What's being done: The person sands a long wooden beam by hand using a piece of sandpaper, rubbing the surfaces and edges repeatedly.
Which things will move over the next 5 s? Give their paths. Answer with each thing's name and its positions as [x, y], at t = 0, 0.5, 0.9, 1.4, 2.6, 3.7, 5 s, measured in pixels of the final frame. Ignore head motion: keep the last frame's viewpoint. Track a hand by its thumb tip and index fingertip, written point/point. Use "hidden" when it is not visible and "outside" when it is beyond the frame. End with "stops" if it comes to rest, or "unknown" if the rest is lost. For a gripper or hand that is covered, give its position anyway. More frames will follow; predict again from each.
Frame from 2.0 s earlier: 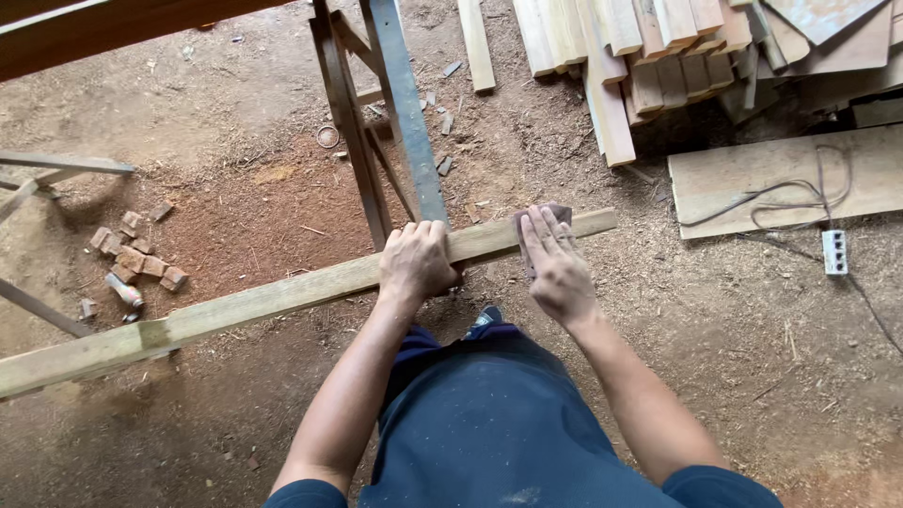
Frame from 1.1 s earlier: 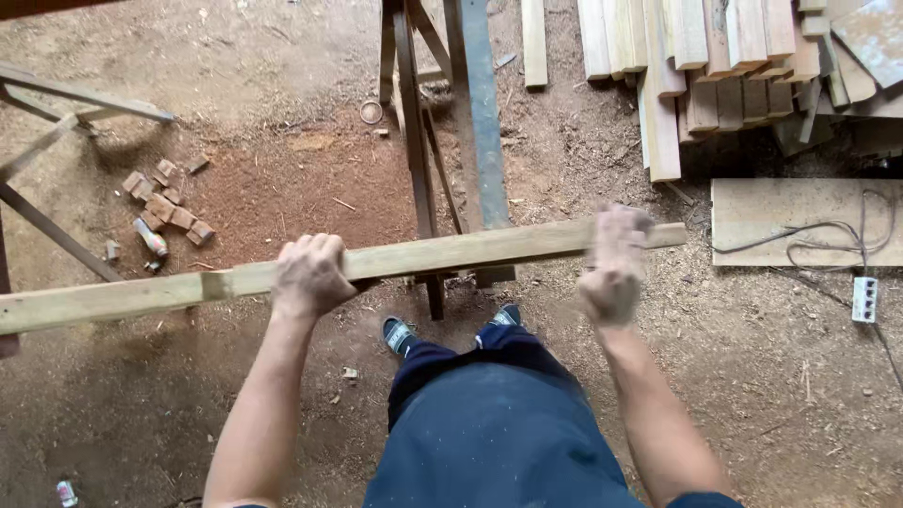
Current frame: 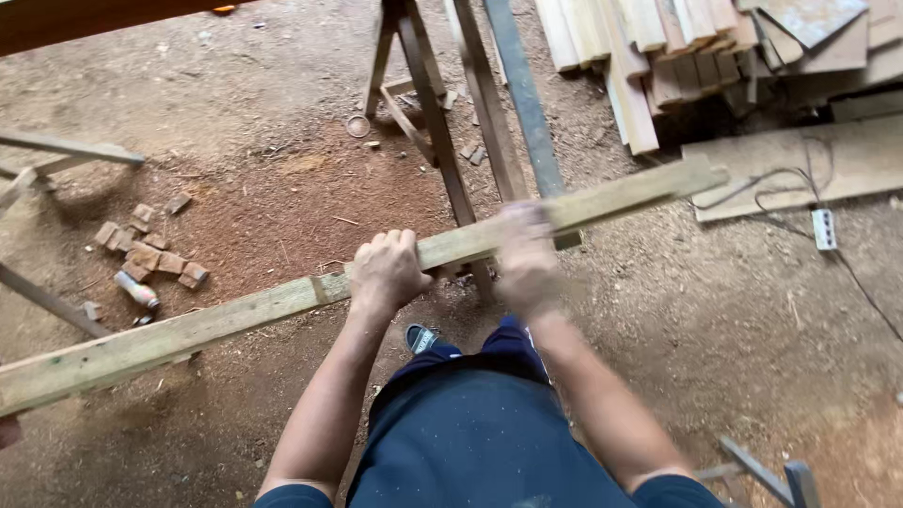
folded piece of sandpaper: [525, 219] [448, 241] [545, 200] [473, 266] [537, 221] [490, 234] [506, 232]
long pale notched wooden beam: [325, 289] [318, 286] [338, 292] [349, 290] [376, 276] [368, 289] [357, 280]
left hand: [435, 268]/[408, 250] [423, 250]/[410, 244] [431, 251]/[425, 238] [459, 260]/[479, 226] [513, 240]/[517, 201] [480, 242]/[465, 212] [480, 246]/[482, 218]
right hand: [517, 245]/[516, 223] [466, 262]/[446, 243] [538, 217]/[524, 216] [533, 215]/[521, 196] [541, 165]/[527, 163] [532, 243]/[521, 207] [528, 237]/[532, 202]

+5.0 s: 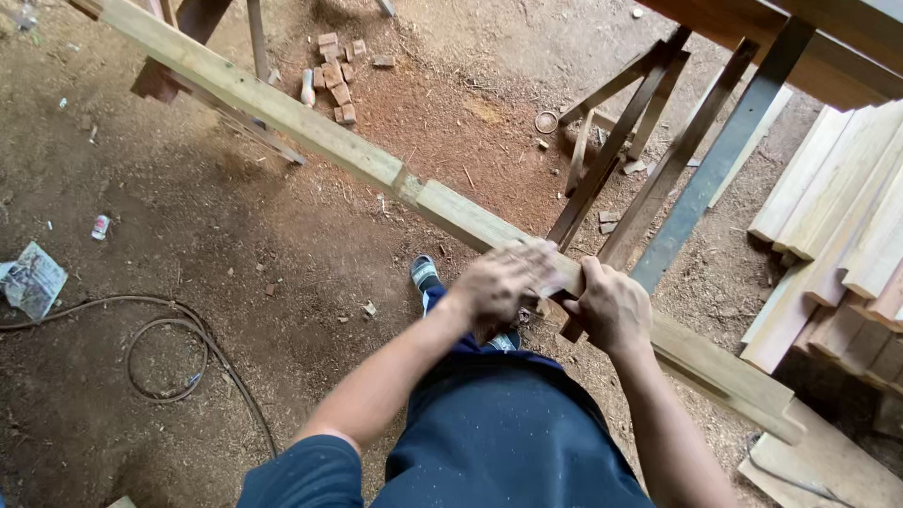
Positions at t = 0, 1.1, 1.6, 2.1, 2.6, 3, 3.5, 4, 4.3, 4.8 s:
folded piece of sandpaper: [543, 271] [422, 189] [316, 120] [285, 89] [296, 115] [338, 128] [330, 116] [326, 117] [422, 172] [405, 160]
long pale notched wooden beam: [406, 185] [399, 177] [368, 149] [366, 151] [376, 163] [375, 161] [387, 159] [387, 157] [372, 147] [382, 153]
left hand: [514, 260]/[539, 244] [447, 216]/[465, 194] [335, 138]/[350, 117] [304, 101]/[318, 87] [302, 126]/[326, 112] [353, 137]/[374, 128] [351, 129]/[371, 121] [341, 128]/[361, 117] [396, 173]/[418, 154] [381, 159]/[414, 152]
right hand: [558, 298]/[590, 277] [606, 258]/[615, 237] [487, 190]/[501, 221] [492, 193]/[508, 229] [489, 199]/[505, 232] [497, 197]/[514, 230] [502, 199]/[518, 224] [510, 197]/[522, 223] [517, 201]/[531, 225] [520, 203]/[533, 221]

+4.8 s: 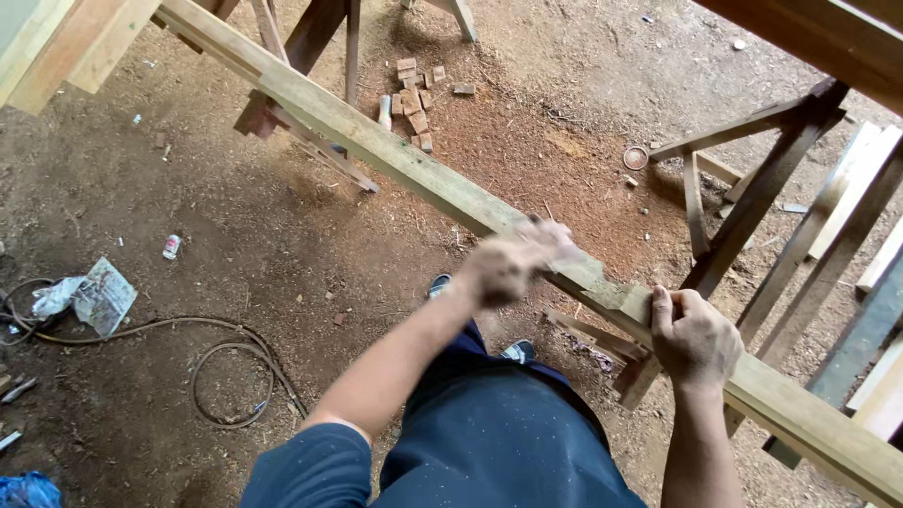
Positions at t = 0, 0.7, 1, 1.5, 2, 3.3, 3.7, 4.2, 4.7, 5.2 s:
folded piece of sandpaper: [547, 243] [385, 141] [412, 175] [446, 215] [467, 220] [371, 167] [360, 167] [347, 125] [373, 172] [352, 133]
long pale notched wooden beam: [522, 234] [504, 231] [466, 220] [479, 228] [497, 221] [438, 205] [447, 202] stops
left hand: [521, 241]/[556, 234] [415, 160]/[425, 144] [406, 192]/[435, 177] [429, 219]/[455, 197] [447, 218]/[476, 207] [355, 166]/[377, 142] [346, 158]/[372, 144] [346, 138]/[362, 113] [351, 155]/[386, 151] [353, 143]/[379, 132]
right hand: [659, 286]/[667, 303] [660, 284]/[667, 282] [505, 230]/[519, 229] [528, 222]/[530, 223] [532, 217]/[535, 223] [490, 200]/[528, 188] [500, 204]/[530, 200] [512, 210]/[537, 214] [509, 202]/[526, 209] [507, 203]/[522, 212]

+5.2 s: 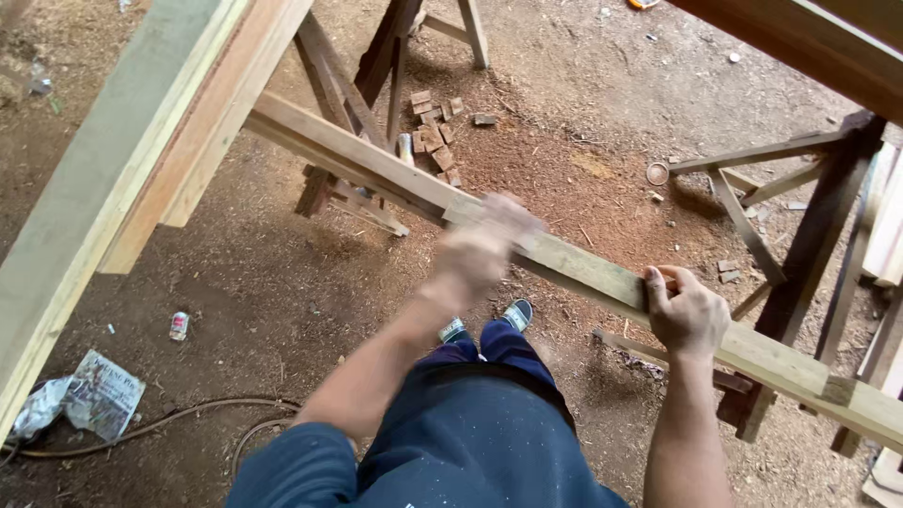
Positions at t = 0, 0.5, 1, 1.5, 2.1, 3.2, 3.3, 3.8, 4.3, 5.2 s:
folded piece of sandpaper: [511, 224] [504, 219] [604, 295] [574, 270] [469, 252] [572, 291] [620, 319] [681, 352] [678, 348] [640, 324]
long pale notched wooden beam: [628, 291] [638, 293] [681, 318] [681, 318] [640, 327] [631, 316] [636, 320] [640, 327] [636, 322] [635, 318]
left hand: [516, 236]/[541, 221] [519, 238]/[530, 213] [599, 326]/[611, 269] [479, 271]/[488, 221] [462, 213]/[446, 215] [458, 209]/[461, 199] [464, 229]/[461, 207] [432, 243]/[444, 203] [469, 266]/[476, 228] [513, 288]/[533, 236]
right hand: [650, 268]/[657, 271] [654, 266]/[660, 270] [670, 271]/[657, 258] [537, 292]/[578, 225] [457, 263]/[474, 243] [545, 282]/[537, 266] [592, 305]/[586, 287] [659, 333]/[656, 319] [645, 330]/[642, 319] [628, 328]/[617, 302]

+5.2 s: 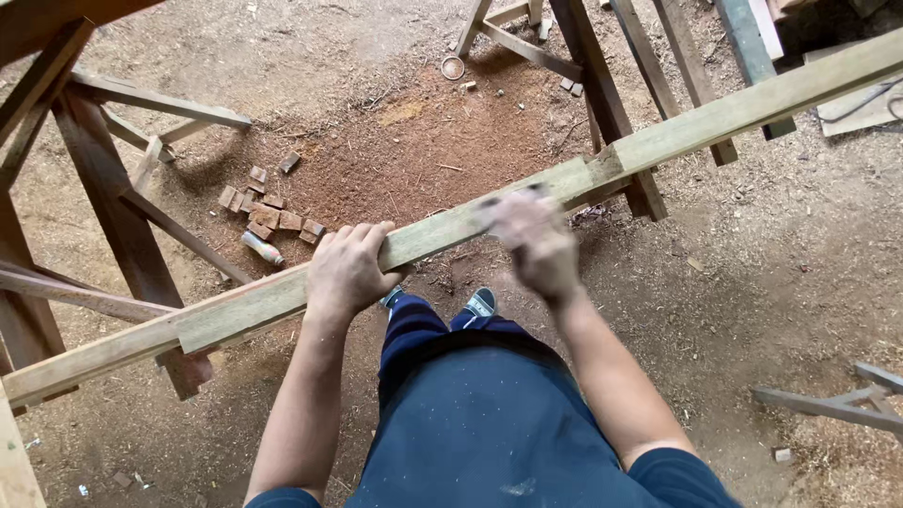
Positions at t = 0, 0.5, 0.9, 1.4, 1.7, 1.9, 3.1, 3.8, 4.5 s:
folded piece of sandpaper: [508, 209] [553, 182] [520, 200] [534, 215] [457, 260] [546, 204] [656, 134] [844, 50] [700, 112]
long pale notched wooden beam: [494, 213] [502, 209] [492, 213] [488, 231] [499, 224] [503, 225] [582, 166] [563, 173] [534, 189]
left hand: [413, 274]/[387, 226] [451, 259]/[435, 208] [442, 258]/[420, 229] [443, 275]/[422, 242] [438, 272]/[426, 231] [451, 279]/[428, 228] [625, 170]/[599, 136] [623, 171]/[587, 156] [604, 183]/[579, 155]
right hand: [504, 220]/[479, 211] [527, 192]/[517, 186] [504, 219]/[492, 205] [516, 221]/[518, 203] [478, 269]/[459, 250] [539, 218]/[527, 203] [666, 139]/[649, 123] [828, 55]/[805, 54] [700, 108]/[688, 117]

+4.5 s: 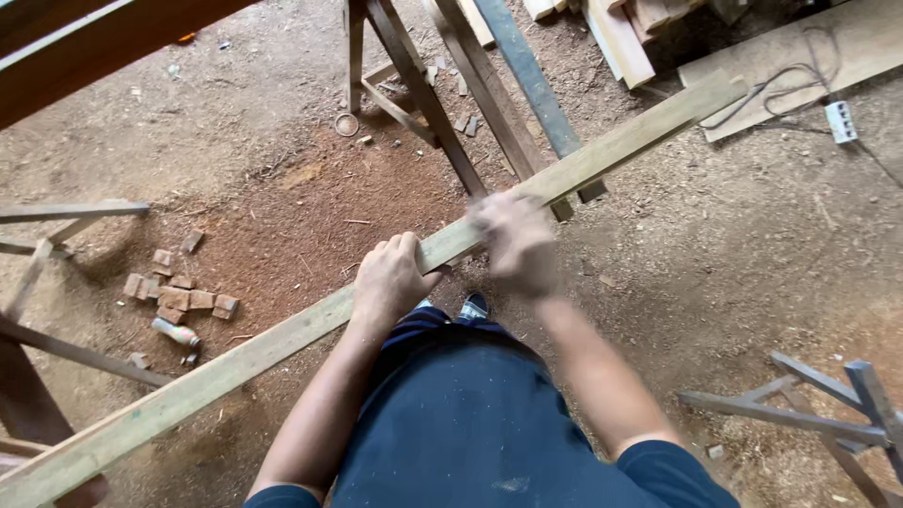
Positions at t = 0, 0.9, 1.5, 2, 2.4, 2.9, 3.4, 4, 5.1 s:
folded piece of sandpaper: [498, 213] [587, 164] [598, 165] [663, 112] [593, 167] [594, 174] [609, 164] [654, 127] [643, 144]
long pale notched wooden beam: [374, 289] [390, 281] [393, 286] [405, 276] [405, 283] [400, 291] [396, 291] [379, 295] [399, 284]
left hand: [441, 275]/[413, 251] [438, 288]/[404, 248] [476, 272]/[443, 204] [522, 239]/[492, 210] [535, 226]/[517, 196] [548, 220]/[524, 194] [548, 222]/[518, 206] [552, 218]/[523, 195] [561, 226]/[534, 186]
right hand: [495, 210]/[491, 217] [558, 171]/[549, 170] [578, 159]/[582, 148] [651, 121]/[646, 107] [588, 172]/[577, 161] [592, 185]/[579, 178] [604, 173]/[588, 158] [634, 145]/[630, 122] [624, 167]/[619, 144]

